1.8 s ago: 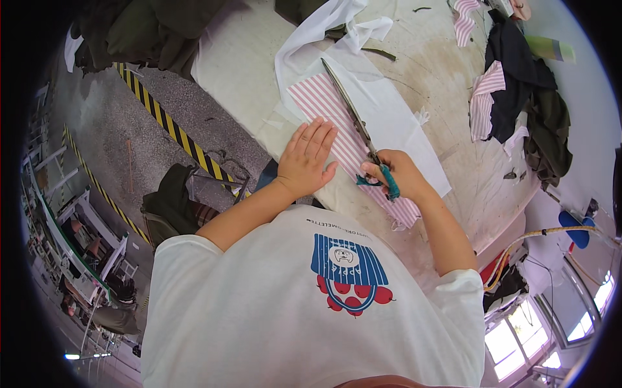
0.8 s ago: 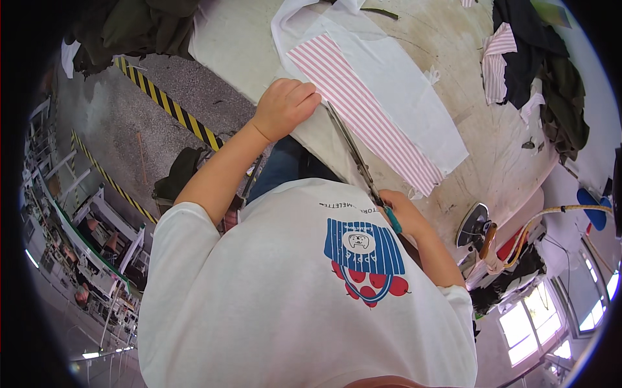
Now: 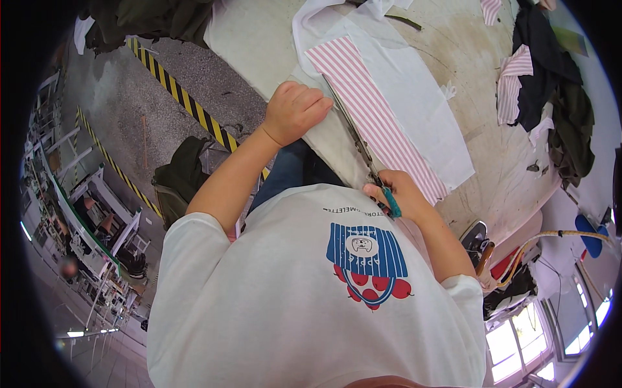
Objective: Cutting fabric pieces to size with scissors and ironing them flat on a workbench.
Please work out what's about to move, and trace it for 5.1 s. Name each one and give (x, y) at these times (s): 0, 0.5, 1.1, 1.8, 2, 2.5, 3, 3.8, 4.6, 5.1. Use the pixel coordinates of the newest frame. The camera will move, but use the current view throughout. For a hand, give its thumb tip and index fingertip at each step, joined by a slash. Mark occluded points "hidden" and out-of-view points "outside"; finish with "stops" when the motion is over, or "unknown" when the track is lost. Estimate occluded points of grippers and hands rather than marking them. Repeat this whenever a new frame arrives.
large teal-handled scissors: (364, 153) (363, 144) (349, 125) (303, 129) (265, 103) (254, 65) (276, 51) (299, 40) (390, 182) (478, 175)
large white interfacing sheet: (408, 92) (408, 92) (408, 92) (408, 92) (408, 92) (408, 92) (408, 92) (408, 92) (455, 85) (460, 100)
left hand: (321, 109)/(327, 103) (310, 87)/(309, 78) (305, 85)/(302, 79) outside outside outside outside outside (536, 45)/(533, 39) (519, 113)/(519, 104)
right hand: (362, 189)/(382, 197) (359, 180)/(380, 188) (346, 167)/(368, 177) (261, 142)/(271, 169) (214, 94)/(209, 124) (208, 39)/(203, 65) (226, 26)/(216, 55) outside/(236, 26) (409, 218)/(386, 219) (499, 222)/(489, 225)

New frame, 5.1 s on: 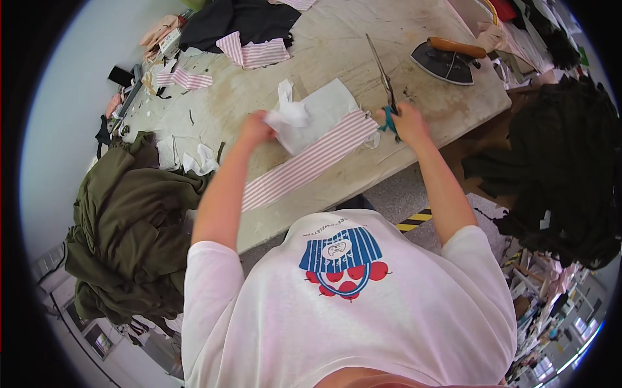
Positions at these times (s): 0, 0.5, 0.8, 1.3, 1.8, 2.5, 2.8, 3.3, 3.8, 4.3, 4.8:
large teal-handled scissors: (387, 87) (358, 38) stops
pink striped fabric strip: (313, 161) (313, 161) (312, 163) (189, 222) (198, 259) (177, 71) (202, 43) (242, 67) (244, 79) (230, 77) (177, 41)
large white interfacing sheet: (309, 114) (147, 150) stops
left hand: (267, 119)/(264, 114) (222, 165)/(215, 153) (287, 176)/(282, 171) (170, 253)/(168, 241) (163, 269)/(157, 254) (137, 85)/(132, 69) (149, 37)/(146, 23) (217, 47)/(210, 35) (227, 57)/(223, 56) (204, 54)/(212, 55) (114, 13)/(117, 9)
right hand: (380, 114)/(394, 116) (363, 106)/(364, 96) (391, 123)/(393, 121) (280, 141)/(275, 143) (359, 216)/(359, 214) (351, 138)/(345, 127) (257, 38)/(250, 14) (242, 35)/(234, 42) (240, 45)/(226, 53) (234, 41)/(225, 48) (181, 47)/(177, 13)

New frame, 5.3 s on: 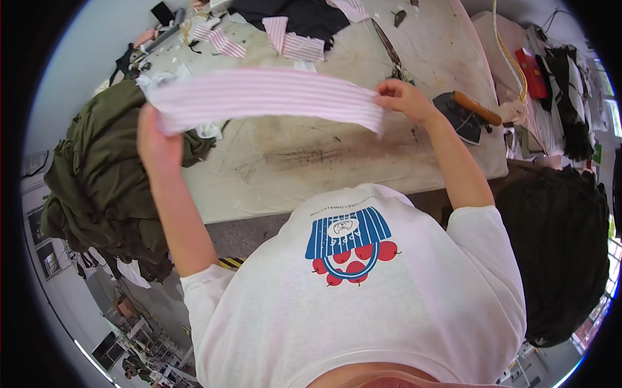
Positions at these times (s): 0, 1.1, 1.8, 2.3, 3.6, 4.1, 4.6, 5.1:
large teal-handled scissors: (394, 58) (394, 58) (394, 58) (394, 58) (383, 158) (371, 154) (371, 80) (392, 67)
pink striped fabric strip: (272, 94) (329, 143) (327, 148) stops
white interfacing strip: hidden (413, 109) (382, 110) (365, 103) (238, 142) (233, 143) (201, 87) (153, 129)
left hand: (154, 107)/(164, 94) (256, 163)/(250, 158) (357, 123)/(356, 108) (371, 92)/(370, 91) (244, 131)/(259, 76) (240, 136)/(256, 73) (131, 71)/(119, 58) (82, 157)/(68, 149)
right hand: (375, 101)/(375, 100) (428, 91)/(433, 92) (428, 65)/(426, 62) (408, 56)/(411, 47) (397, 226)/(403, 191) (379, 220)/(387, 185) (371, 116)/(388, 108) (319, 171)/(309, 142)

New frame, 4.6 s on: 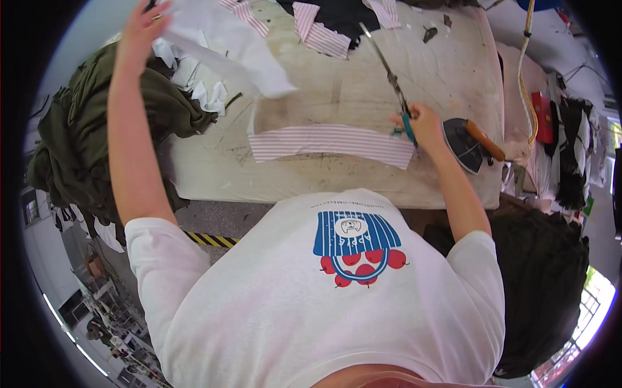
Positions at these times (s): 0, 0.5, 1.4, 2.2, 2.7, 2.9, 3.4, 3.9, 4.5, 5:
large teal-handled scissors: (395, 83) (418, 75) stops
white interfacing strip: (228, 48) (169, 82) (135, 157) (279, 366) (177, 251) (243, 186) (312, 146) (315, 142) (312, 140) (312, 134)
left hand: (159, 14)/outside (83, 100)/(69, 88) (70, 216)/(56, 206) unknown
right hand: (392, 120)/(408, 116) (326, 160)/(322, 130) (290, 171)/(288, 144) (376, 153)/(300, 93) (285, 222)/(273, 195) (355, 183)/(353, 163) (360, 152)/(362, 146) (364, 147)/(368, 142) (366, 143)/(369, 139) (366, 136)/(370, 134)

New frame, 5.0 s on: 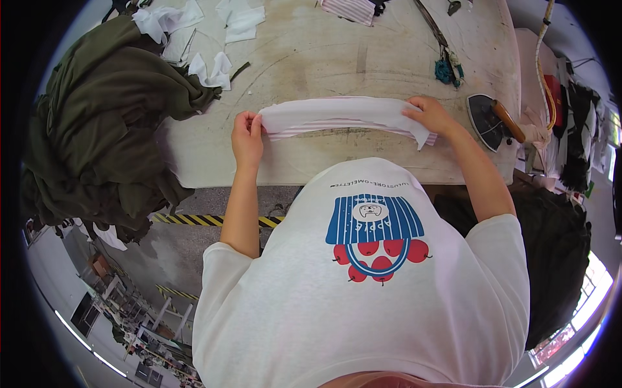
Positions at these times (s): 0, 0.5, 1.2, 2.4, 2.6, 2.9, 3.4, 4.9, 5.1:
steam iron with wooden handle: (491, 121) (491, 121) (491, 121) (491, 121) (491, 121) (491, 121) (491, 121) (398, 124) (419, 129)
white interfacing strip: (342, 111) (346, 111) (350, 111) (370, 98) (373, 99) (389, 95) (399, 95) (358, 114) (358, 114)
left hand: (259, 116)/(258, 117) (262, 117)/(260, 116) (284, 129)/(285, 118) (392, 129)/(404, 102) unknown
right hand: (404, 114)/(406, 111) (404, 113)/(407, 111) (406, 114)/(410, 113) (440, 123)/(443, 123) (444, 122)/(447, 125) (446, 124)/(449, 134) (454, 122)/(457, 126) (417, 137)/(420, 120) (428, 138)/(432, 121)

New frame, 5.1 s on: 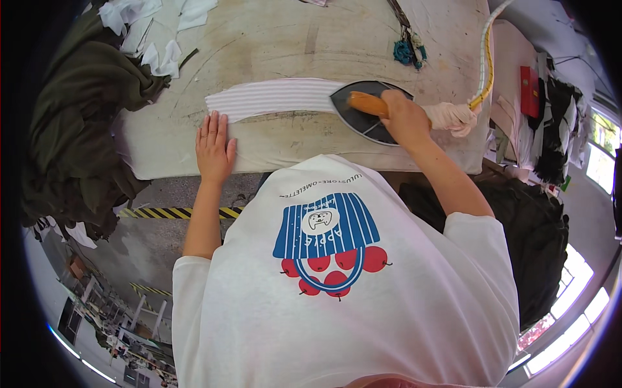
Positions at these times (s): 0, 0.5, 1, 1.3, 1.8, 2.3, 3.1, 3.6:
steam iron with wooden handle: (374, 111) (303, 106) (321, 105) (241, 118) (243, 118) (236, 113) (396, 125) (448, 108)
left hand: (231, 139)/(223, 115) (225, 152)/(215, 130) (182, 162)/(173, 151) (169, 164)/(160, 155) (168, 167)/(158, 159) (176, 160)/(167, 151) (181, 127)/(175, 118) (225, 98)/(220, 91)
right hand: (380, 118)/(384, 100) (296, 116)/(294, 98) (285, 114)/(293, 97) (209, 141)/(205, 128) (211, 142)/(204, 131) (206, 133)/(202, 121) (394, 135)/(406, 123) (455, 96)/(471, 86)

